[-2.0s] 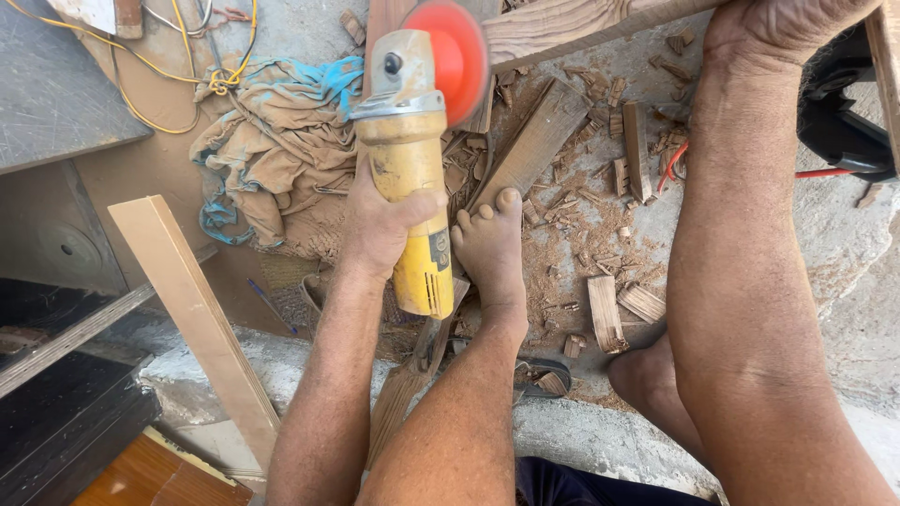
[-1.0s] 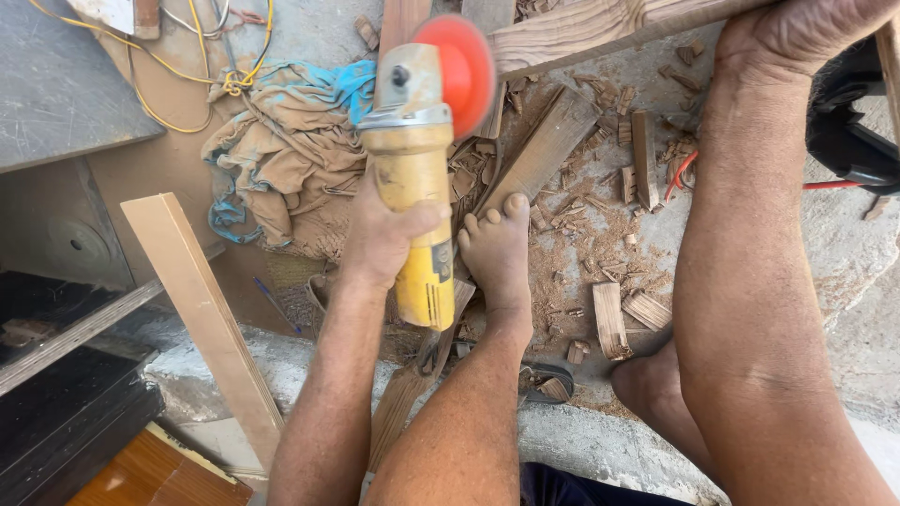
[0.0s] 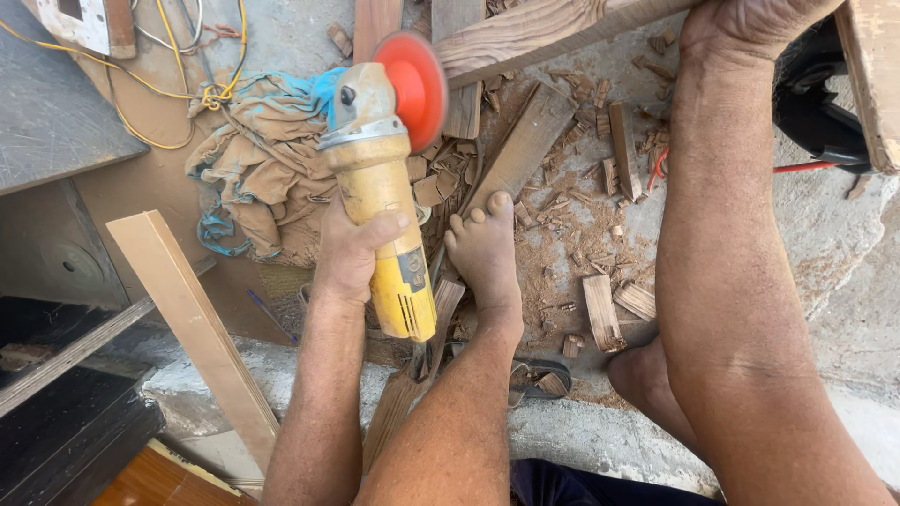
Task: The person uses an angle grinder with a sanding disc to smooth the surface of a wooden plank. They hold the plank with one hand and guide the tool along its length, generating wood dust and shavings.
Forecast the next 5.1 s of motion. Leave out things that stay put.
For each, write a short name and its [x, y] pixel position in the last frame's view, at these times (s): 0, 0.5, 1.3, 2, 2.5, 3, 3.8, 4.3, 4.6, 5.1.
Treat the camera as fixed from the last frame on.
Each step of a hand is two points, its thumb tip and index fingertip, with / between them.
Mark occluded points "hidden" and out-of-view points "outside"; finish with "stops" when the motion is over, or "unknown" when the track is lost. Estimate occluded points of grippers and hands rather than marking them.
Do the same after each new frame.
yellow angle grinder with red disc: [377, 186] [381, 189] [400, 190] [374, 178] [405, 162] [378, 160] [408, 183] [318, 228] [334, 242] [327, 244]
curved wooden workpiece: hidden hidden hidden hidden hidden hidden hidden outside [606, 53] [582, 147]
left hand: [402, 218]/[392, 182] [409, 218]/[396, 180] [425, 219]/[411, 172] [397, 209]/[388, 166] [427, 205]/[418, 152] [401, 203]/[390, 149] [427, 222]/[412, 168] [337, 256]/[334, 215] [349, 271]/[350, 222] [344, 272]/[345, 227]

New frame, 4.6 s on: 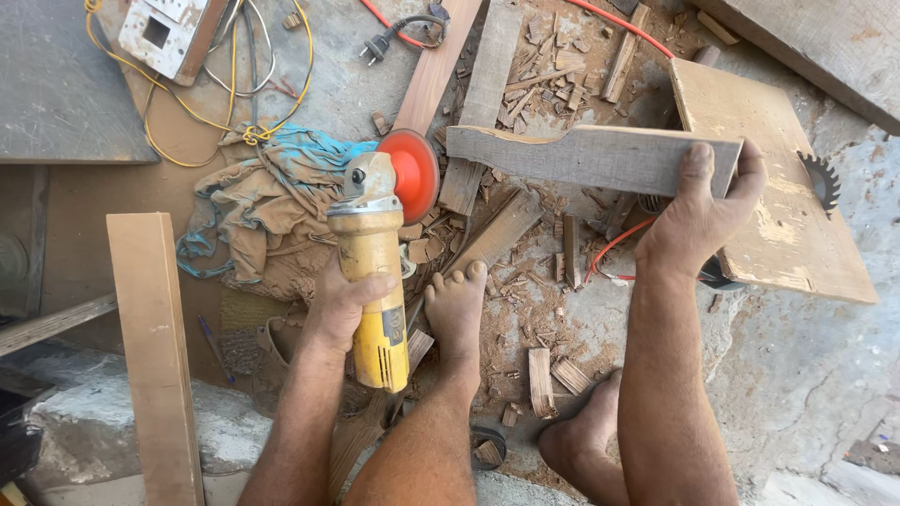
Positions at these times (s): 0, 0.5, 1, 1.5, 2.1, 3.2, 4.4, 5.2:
yellow angle grinder with red disc: [371, 256] [361, 258] [373, 241] [402, 229] [414, 226] [405, 222] [433, 194] [451, 196]
curved wooden workpiece: [598, 157] [569, 220] [515, 230] [515, 227] [513, 211] [515, 194] [523, 174] [519, 177]
left hand: [386, 279]/[383, 244] [378, 282]/[374, 248] [385, 273]/[383, 238] [415, 263]/[410, 234] [426, 259]/[418, 231] [426, 255]/[410, 219] [459, 232]/[426, 187] [474, 230]/[444, 184]
right hand: [702, 147]/[742, 138] [641, 273]/[677, 261] [535, 300]/[593, 278] [536, 308]/[570, 281] [551, 290]/[580, 253] [570, 236]/[577, 207] [566, 228]/[576, 183] [567, 225]/[574, 186]

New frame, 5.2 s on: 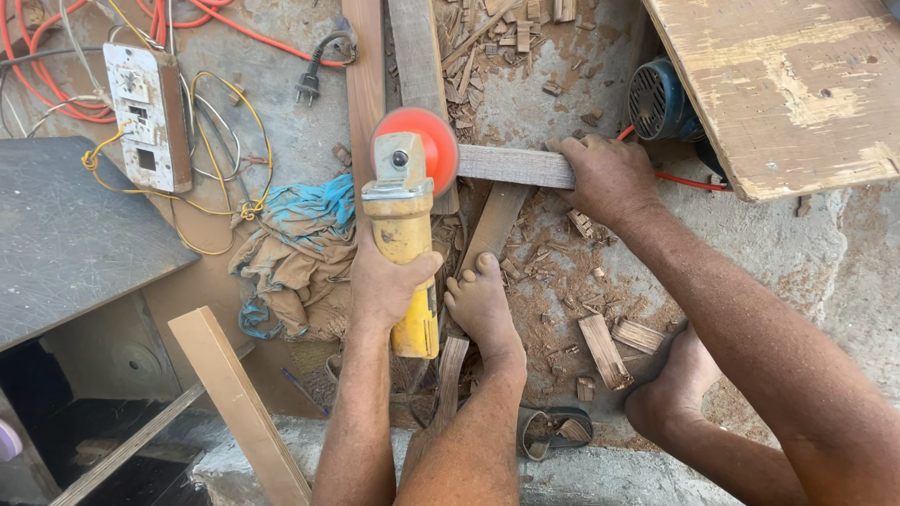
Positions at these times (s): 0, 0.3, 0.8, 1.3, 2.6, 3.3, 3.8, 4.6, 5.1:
yellow angle grinder with red disc: [402, 228] [369, 221] [385, 228] [345, 211] [348, 219] [342, 210] [369, 221] [372, 221] [400, 233]
left hand: [435, 253]/[396, 215] [404, 248]/[361, 216] [418, 254]/[380, 221] [385, 239]/[322, 203] [390, 246]/[334, 213] [386, 238]/[325, 204] [409, 248]/[359, 212] [410, 250]/[362, 213] [434, 263]/[395, 224]

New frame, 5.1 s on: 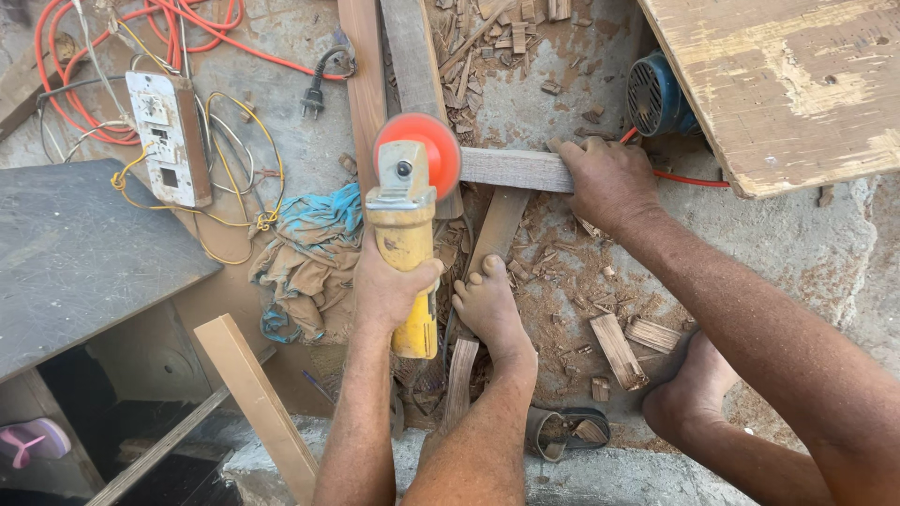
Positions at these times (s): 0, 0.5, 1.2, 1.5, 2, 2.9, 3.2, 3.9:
yellow angle grinder with red disc: [404, 233] [410, 231] [405, 230] [374, 219] [340, 283] [315, 321] [290, 376] outside
curved wooden workpiece: [489, 166] [496, 163] [493, 162] [492, 159] [492, 186] [496, 199] [504, 256] [504, 256]
left hand: [437, 262]/[399, 225] [437, 264]/[404, 228] [434, 261]/[404, 222] [408, 251]/[368, 225] [370, 308]/[338, 269] [304, 358]/[344, 297] [277, 409]/[308, 333] outside/[242, 486]
right hand: [570, 200]/[560, 145] [572, 198]/[560, 142] [566, 201]/[559, 147] [572, 199]/[564, 154] [587, 218]/[564, 181] [569, 262]/[579, 198] [539, 351]/[543, 306] outside

